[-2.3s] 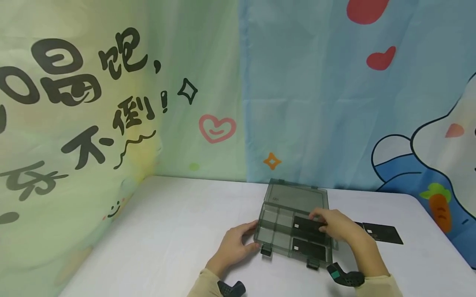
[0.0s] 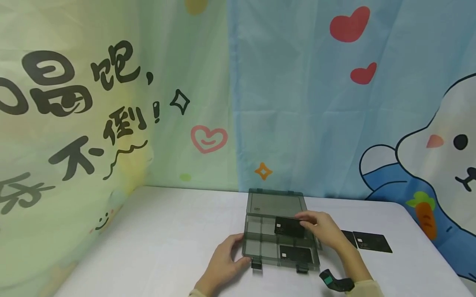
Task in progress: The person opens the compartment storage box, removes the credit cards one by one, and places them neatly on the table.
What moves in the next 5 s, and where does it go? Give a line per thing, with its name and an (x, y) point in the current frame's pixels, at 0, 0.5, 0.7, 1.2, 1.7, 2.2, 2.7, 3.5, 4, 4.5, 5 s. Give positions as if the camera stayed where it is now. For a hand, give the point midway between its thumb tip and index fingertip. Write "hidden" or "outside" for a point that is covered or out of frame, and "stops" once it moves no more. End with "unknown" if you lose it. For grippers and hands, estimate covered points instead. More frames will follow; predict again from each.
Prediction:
black credit card: (290, 228) (298, 219) (300, 222) (303, 222) (307, 235) (313, 237) (311, 237) (312, 238) (312, 238) (317, 239) (343, 239)
right hand: (302, 217) (311, 211) (313, 212) (317, 213) (321, 225) (325, 226) (321, 230) (322, 237) (321, 239) (326, 240) (353, 240)

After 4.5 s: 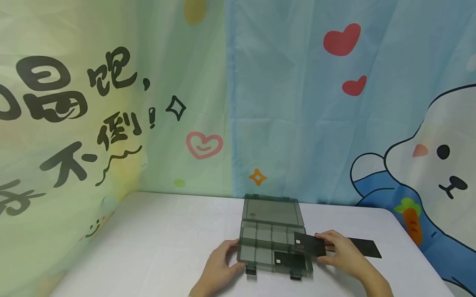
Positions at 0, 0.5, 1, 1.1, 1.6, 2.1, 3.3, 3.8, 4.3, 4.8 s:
black credit card: (310, 244) (336, 244) (363, 252) (366, 255) (369, 263) (369, 262) (369, 265) stops
right hand: (319, 245) (345, 245) (371, 253) (374, 256) (377, 264) stops

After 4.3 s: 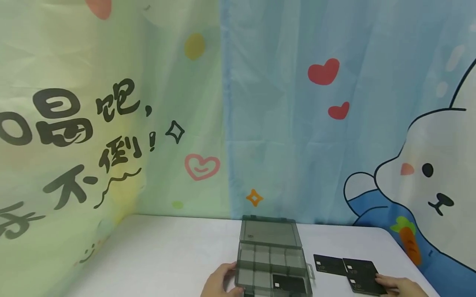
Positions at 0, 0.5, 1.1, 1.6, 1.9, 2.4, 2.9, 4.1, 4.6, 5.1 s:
right hand: (377, 287) (375, 283) (372, 279) (374, 280) (377, 283) (379, 284) (378, 278) (308, 262) (296, 276) (295, 276)

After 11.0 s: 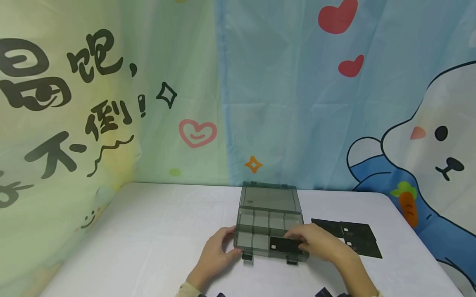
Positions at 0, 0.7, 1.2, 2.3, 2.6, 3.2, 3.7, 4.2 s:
black credit card: (286, 245) (281, 244) (279, 244) (276, 243) (276, 242) (279, 236) (281, 238) (278, 241)
right hand: (296, 241) (289, 239) (291, 239) (292, 237) (291, 235) (292, 226) (292, 223) (289, 232)

